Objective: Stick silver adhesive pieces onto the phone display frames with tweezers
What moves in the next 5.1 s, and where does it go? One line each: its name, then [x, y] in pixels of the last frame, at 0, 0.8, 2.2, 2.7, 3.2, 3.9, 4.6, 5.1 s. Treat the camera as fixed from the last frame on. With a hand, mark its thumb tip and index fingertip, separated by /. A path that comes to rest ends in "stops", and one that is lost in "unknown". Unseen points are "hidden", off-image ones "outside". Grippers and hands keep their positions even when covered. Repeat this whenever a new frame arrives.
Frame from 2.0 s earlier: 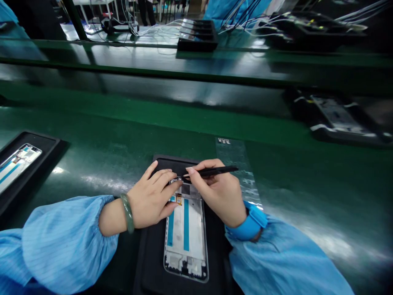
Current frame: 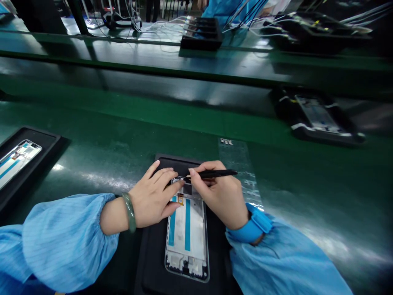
black tweezers: [211, 174] [335, 144] hidden hidden [265, 139] [287, 141] [237, 184] [204, 184]
black tray with phone frame: [185, 227] [186, 225] [161, 82] stops
white-taped black tray with phone frame: [316, 116] [323, 113] [220, 130] [180, 185] [172, 236] stops
small silver adhesive piece: [230, 143] [230, 143] [230, 143] [230, 143] [230, 143] [243, 146] [194, 194] [171, 194]
left hand: [178, 203]/[184, 183] [254, 277]/[214, 234] [158, 112]/[155, 102] [155, 166]/[142, 132] [174, 185]/[177, 165] [232, 176]/[233, 167] [181, 199]/[178, 191] [161, 223]/[162, 201]
right hand: [193, 170]/[195, 172] [316, 139]/[312, 141] [229, 155]/[216, 148] [244, 207]/[225, 199] [253, 131]/[259, 136] [267, 132]/[271, 139] [214, 179]/[220, 179] [183, 183]/[190, 183]

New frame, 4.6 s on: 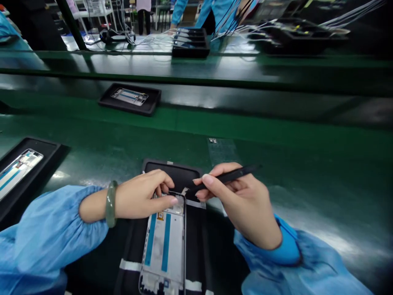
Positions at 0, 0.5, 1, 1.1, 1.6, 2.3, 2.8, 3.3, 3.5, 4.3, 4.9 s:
black tweezers: [222, 179] [195, 182] [206, 177] [208, 177] [200, 179] [194, 183] [192, 183] [204, 182] [205, 180] [191, 189] [192, 189]
small silver adhesive piece: [185, 191] [166, 193] [171, 185] [174, 184] [167, 190] [164, 193] [163, 193] [164, 193] hidden hidden hidden
left hand: [174, 197]/[172, 190] [156, 222]/[158, 201] [164, 191]/[164, 191] [165, 188]/[164, 192] [158, 214]/[160, 196] [159, 222]/[160, 201] [158, 219]/[163, 199] [159, 213]/[165, 196] stops
right hand: [201, 175]/[208, 175] [175, 182]/[183, 182] [186, 173]/[192, 174] [188, 173]/[194, 173] [181, 177]/[188, 178] [173, 183]/[180, 183] [172, 183]/[179, 183] [178, 180]/[183, 179] [180, 179]/[185, 175] [172, 189]/[172, 184] [173, 189]/[174, 185]

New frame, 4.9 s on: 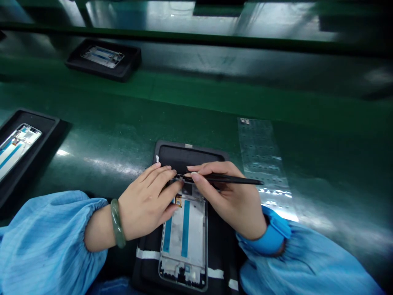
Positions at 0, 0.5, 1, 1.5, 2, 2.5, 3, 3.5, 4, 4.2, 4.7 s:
black tweezers: [221, 179] [218, 179] [219, 179] [222, 180] [216, 178] [216, 172] [213, 175] [214, 182] [219, 178] [216, 183] [215, 173]
right hand: [195, 177]/[197, 173] [193, 176]/[196, 172] [194, 176]/[197, 173] [193, 177]/[196, 173] [192, 174]/[195, 170] [191, 171]/[195, 168] [191, 172]/[190, 169] [191, 173]/[191, 173] [191, 173]/[193, 171] [188, 176]/[190, 173] [190, 169]/[193, 168]

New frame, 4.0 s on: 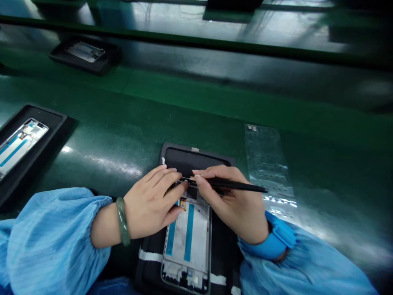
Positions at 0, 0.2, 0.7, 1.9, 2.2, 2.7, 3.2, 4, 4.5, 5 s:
black tweezers: [226, 184] [223, 188] [222, 178] [225, 179] [239, 176] outside [280, 152] outside [327, 219] hidden
white-taped black tray with phone frame: [189, 226] [189, 226] [189, 226] [189, 226] [189, 226] [185, 218] [178, 165] [181, 147] [180, 71] [170, 69]
left hand: [180, 204]/[188, 184] [180, 204]/[187, 184] [180, 204]/[188, 183] [179, 202]/[185, 191] [179, 203]/[179, 187] [240, 239]/[218, 213] [206, 188]/[205, 189] [203, 169]/[201, 169] [181, 90]/[182, 87] [266, 215]/[282, 198]
right hand: [197, 177]/[200, 175] [194, 180]/[197, 177] [197, 173]/[199, 172] [197, 176]/[199, 173] [206, 171]/[211, 169] [322, 145]/[338, 148] [241, 147]/[248, 145] [348, 130]/[332, 128] [315, 214]/[299, 198] outside

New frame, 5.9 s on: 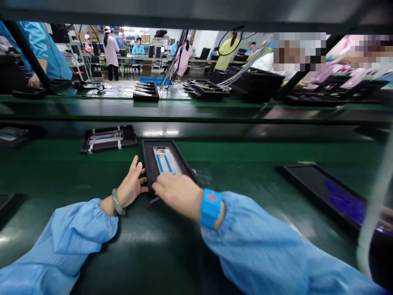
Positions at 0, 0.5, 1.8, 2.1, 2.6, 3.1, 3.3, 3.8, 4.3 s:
black tweezers: hidden [221, 166] [205, 173] [184, 185] [173, 195] [167, 189] [161, 192] [159, 194] [158, 196]
black tray with phone frame: [167, 166] [148, 245] [150, 253] stops
small silver adhesive piece: [166, 164] [166, 164] [183, 184] [160, 197] [151, 208] [145, 209] [141, 208] stops
left hand: [144, 165]/[138, 156] [121, 251]/[122, 211] [189, 195]/[186, 191] [164, 200]/[157, 206] [152, 214]/[146, 220] [139, 230]/[138, 213] [140, 234]/[138, 215] [140, 234]/[138, 216] [140, 233]/[142, 216]
right hand: [159, 189]/[158, 191] [222, 156]/[209, 165] [196, 166]/[197, 166] [173, 179]/[177, 177] [159, 193]/[163, 190] [154, 186]/[159, 186] [149, 189]/[153, 189] [146, 193]/[150, 194] [146, 194]/[149, 195]

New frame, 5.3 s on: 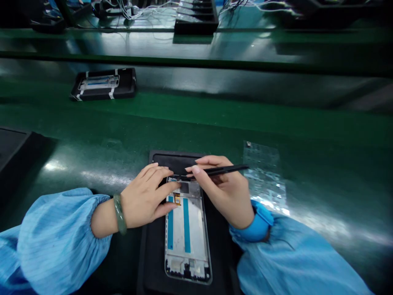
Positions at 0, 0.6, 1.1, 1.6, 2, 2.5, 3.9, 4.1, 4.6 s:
black tweezers: [215, 171] [212, 173] [210, 171] [209, 171] [212, 174] [209, 179] stops
right hand: [193, 168]/[195, 162] [190, 170]/[192, 167] [189, 169]/[191, 168] [187, 169]/[190, 168] [189, 174]/[193, 168] [187, 178]/[188, 175] stops

